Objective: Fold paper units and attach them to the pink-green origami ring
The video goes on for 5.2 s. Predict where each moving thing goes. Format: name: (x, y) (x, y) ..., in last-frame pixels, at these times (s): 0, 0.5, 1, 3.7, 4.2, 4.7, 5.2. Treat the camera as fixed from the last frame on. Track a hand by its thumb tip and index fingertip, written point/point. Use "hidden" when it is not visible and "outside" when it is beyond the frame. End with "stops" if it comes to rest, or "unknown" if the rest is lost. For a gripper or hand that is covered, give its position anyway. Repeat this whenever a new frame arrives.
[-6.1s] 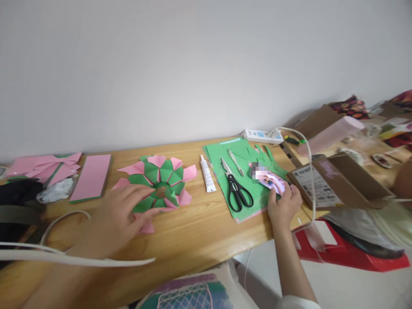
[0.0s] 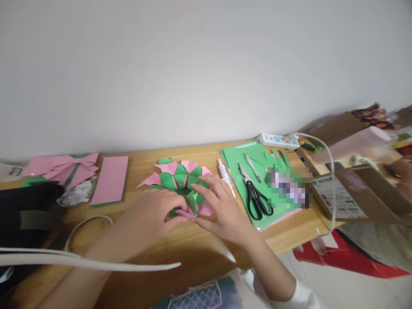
pink-green origami ring: (181, 189) (188, 189) (191, 188) (196, 190) (191, 189) (192, 187) (194, 185)
left hand: (186, 213)/(185, 215) (194, 211)/(192, 217) (194, 213)/(193, 218) unknown
right hand: (193, 216)/(191, 187) (198, 221)/(203, 183) (213, 216)/(210, 185) (211, 210)/(210, 191) (211, 209)/(209, 191) (215, 202)/(209, 195) (216, 204)/(216, 183)

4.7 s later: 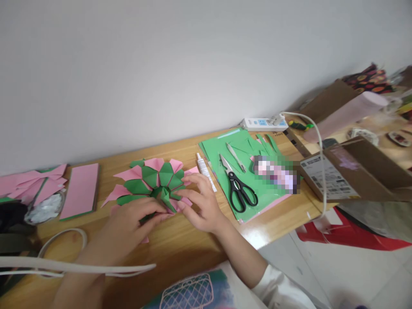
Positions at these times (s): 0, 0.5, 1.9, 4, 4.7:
right hand: (180, 203)/(174, 197) (180, 206)/(179, 182) (181, 202)/(175, 186) (178, 204)/(180, 205) (178, 204)/(180, 205)

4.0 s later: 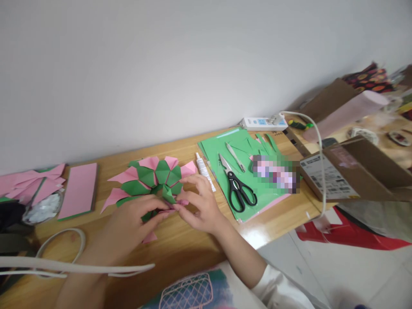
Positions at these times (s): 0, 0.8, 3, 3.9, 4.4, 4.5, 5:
pink-green origami ring: (154, 188) (155, 188) (148, 186) (81, 232) (110, 211) (114, 208) (118, 200)
left hand: (168, 209)/(171, 214) (167, 209)/(171, 215) (161, 205)/(168, 216) (87, 213)/(93, 220) (102, 205)/(117, 204) (106, 206)/(121, 204) (106, 198)/(122, 193)
right hand: (177, 204)/(179, 205) (177, 204)/(179, 205) (268, 179)/(281, 170) (117, 209)/(79, 204) (134, 198)/(116, 202) (137, 196)/(118, 198) (140, 187)/(125, 188)

